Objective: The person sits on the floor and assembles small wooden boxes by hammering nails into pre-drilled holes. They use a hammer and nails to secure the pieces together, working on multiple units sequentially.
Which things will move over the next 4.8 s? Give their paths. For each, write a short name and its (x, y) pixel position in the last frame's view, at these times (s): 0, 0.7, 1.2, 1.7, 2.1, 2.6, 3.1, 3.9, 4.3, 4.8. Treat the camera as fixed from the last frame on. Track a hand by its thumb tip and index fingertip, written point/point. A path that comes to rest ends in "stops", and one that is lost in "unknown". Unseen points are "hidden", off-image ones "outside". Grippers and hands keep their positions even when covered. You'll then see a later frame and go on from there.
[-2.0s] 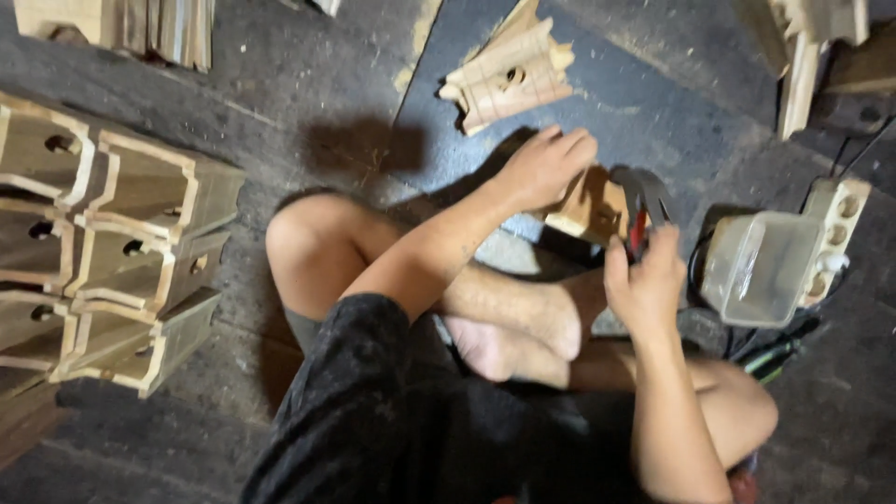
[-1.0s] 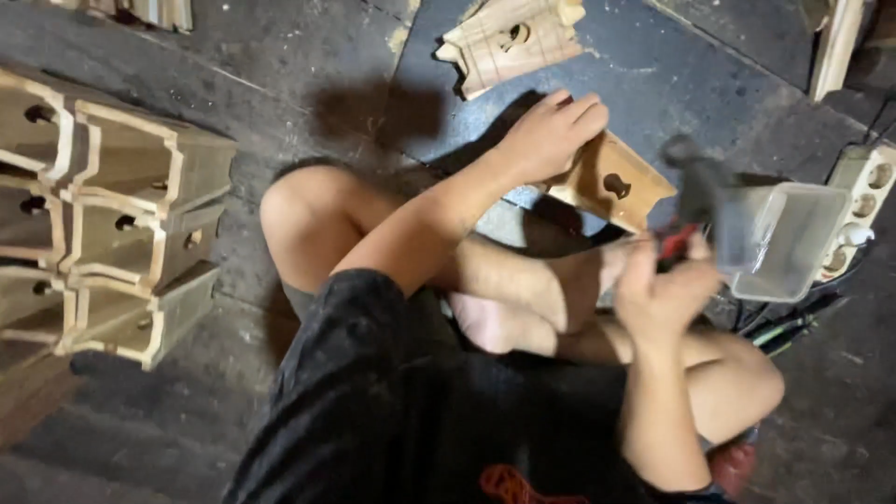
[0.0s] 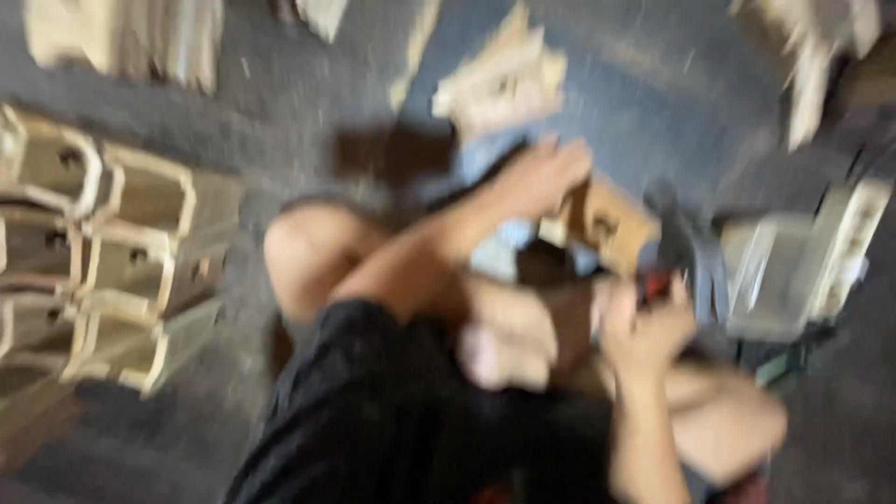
wooden box with keyhole cutout: (602, 224) (590, 220) (632, 233) (645, 214) (622, 214) (581, 212) (571, 209) (577, 215) (573, 215) (566, 214)
claw hammer with red and black handle: (661, 280) (693, 365) (673, 421) (712, 450) outside outside outside (641, 317) (647, 266) (633, 252)
left hand: (573, 183)/(587, 163) (551, 163)/(593, 149) (676, 199)/(655, 144) (682, 256)/(669, 173) (651, 236)/(663, 149) (539, 231)/(604, 173) (572, 248)/(584, 188) (576, 261)/(581, 212) (578, 241)/(570, 224) (570, 249)/(555, 232)
right hand: (623, 284)/(645, 271) (647, 360)/(693, 343) (624, 395)/(657, 384) (649, 412)/(679, 407) (659, 493)/(702, 502) outside (691, 496)/(743, 493) (615, 334)/(654, 295) (587, 267)/(652, 244) (580, 265)/(629, 232)

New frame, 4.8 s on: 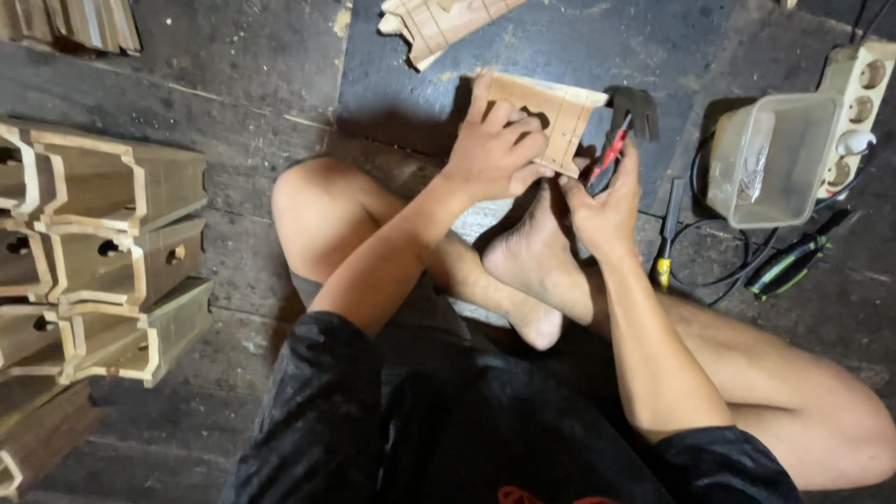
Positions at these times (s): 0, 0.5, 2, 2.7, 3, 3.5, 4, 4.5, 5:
claw hammer with red and black handle: (616, 144) (627, 151) (656, 189) (638, 198) stops
green and black cutting pliers: (791, 260) (791, 260) (791, 260) (858, 294) (868, 282) (596, 218) (574, 208) stops
left hand: (553, 161)/(535, 146) (546, 174)/(554, 128) (540, 176)/(567, 96) (534, 176)/(541, 115) (545, 176)/(534, 128) (548, 177)/(538, 132) (550, 179)/(539, 133) (554, 177)/(542, 126) (552, 177)/(541, 125)
right hand: (566, 179)/(615, 133) (586, 180)/(616, 154) (647, 210)/(656, 191) (857, 297)/(861, 285) (801, 306)/(822, 291) (583, 269)/(608, 235) (550, 255)/(589, 244) (574, 265)/(597, 241) (576, 267)/(596, 242)

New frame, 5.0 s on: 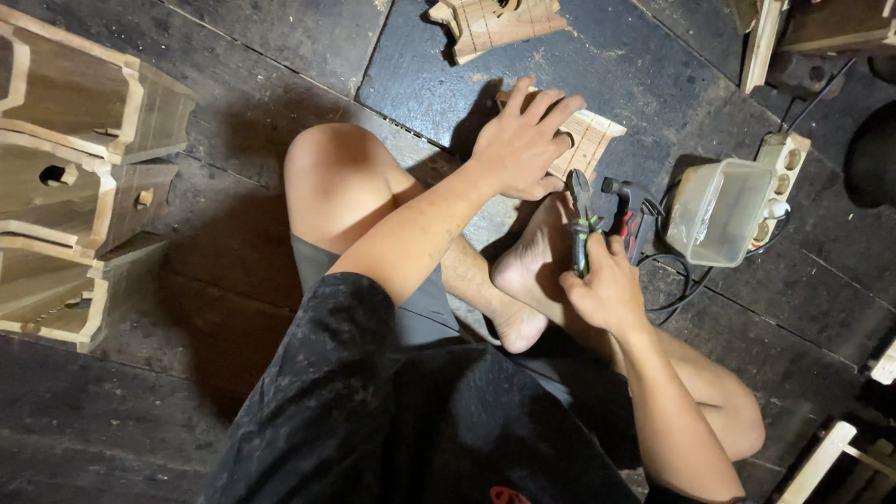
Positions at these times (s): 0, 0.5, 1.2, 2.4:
green and black cutting pliers: (582, 221) (628, 256) (667, 292) hidden
right hand: (568, 278)/(587, 258) (604, 302)/(630, 280) (559, 197)/(607, 159) (627, 266)/(629, 250)

